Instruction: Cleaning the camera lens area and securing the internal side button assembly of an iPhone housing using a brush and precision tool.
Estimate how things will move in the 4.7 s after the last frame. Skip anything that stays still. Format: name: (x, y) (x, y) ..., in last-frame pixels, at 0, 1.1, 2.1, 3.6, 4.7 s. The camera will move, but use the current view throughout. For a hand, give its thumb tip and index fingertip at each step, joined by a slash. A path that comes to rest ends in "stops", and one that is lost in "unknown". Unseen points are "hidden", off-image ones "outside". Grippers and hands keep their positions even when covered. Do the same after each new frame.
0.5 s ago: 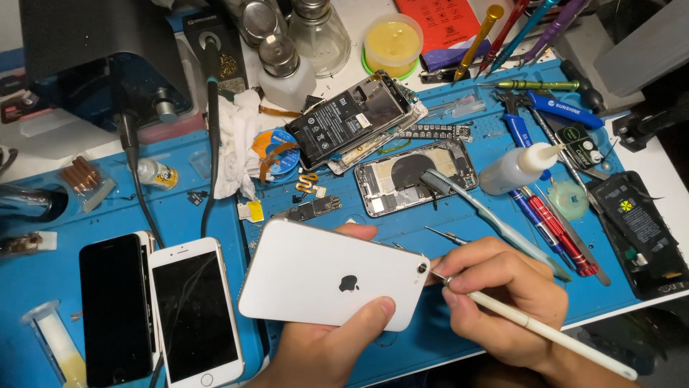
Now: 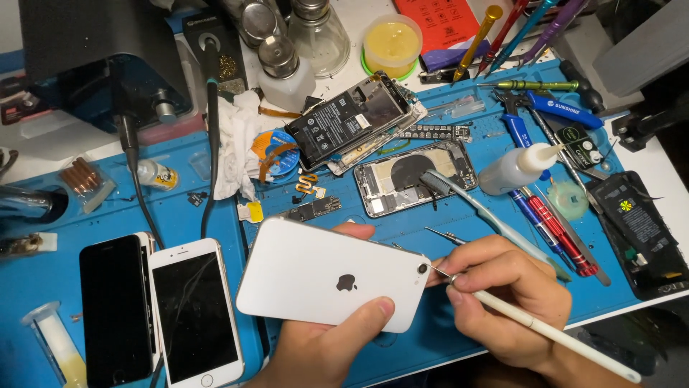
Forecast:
white iPhone back housing: (333, 275) (325, 267) (321, 261) (327, 276) (326, 269)
white-handled precision knife: (540, 328) (540, 325) (545, 321) (556, 290) (597, 301)
pale blue toothbrush: (495, 223) (495, 223) (496, 282) (513, 245) (542, 248)
left hand: (388, 304)/(368, 235) (379, 292)/(354, 225) (374, 279)/(348, 216) (378, 300)/(354, 236) (369, 291)/(347, 223)
right hand: (451, 291)/(460, 288) (448, 299)/(458, 290) (486, 299)/(514, 309) (513, 260)/(522, 270) (537, 271)/(572, 294)

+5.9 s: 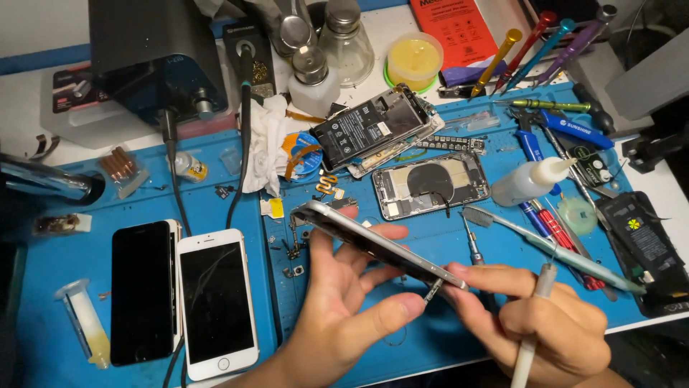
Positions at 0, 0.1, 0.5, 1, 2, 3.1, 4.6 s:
white iPhone back housing: (379, 245) (379, 245) (365, 234) (360, 263) (347, 238) (376, 245) (373, 255)
white-handled precision knife: (533, 327) (531, 327) (507, 302) (464, 269) (565, 233) (506, 237) hidden
metal tweezers: (578, 246) (578, 246) (578, 246) (578, 246) (578, 246) hidden (529, 270)
left hand: (412, 305)/(358, 216) (413, 309)/(360, 215) (425, 296)/(353, 231) (394, 294)/(347, 217) (334, 252)/(379, 227) (400, 307)/(376, 200) (393, 339)/(403, 233)
right hand: (452, 296)/(505, 339) (449, 296)/(504, 337) (434, 296)/(489, 320) (607, 318)/(508, 274) (531, 281)/(535, 268) (594, 199)/(593, 199) (456, 276)/(455, 238)

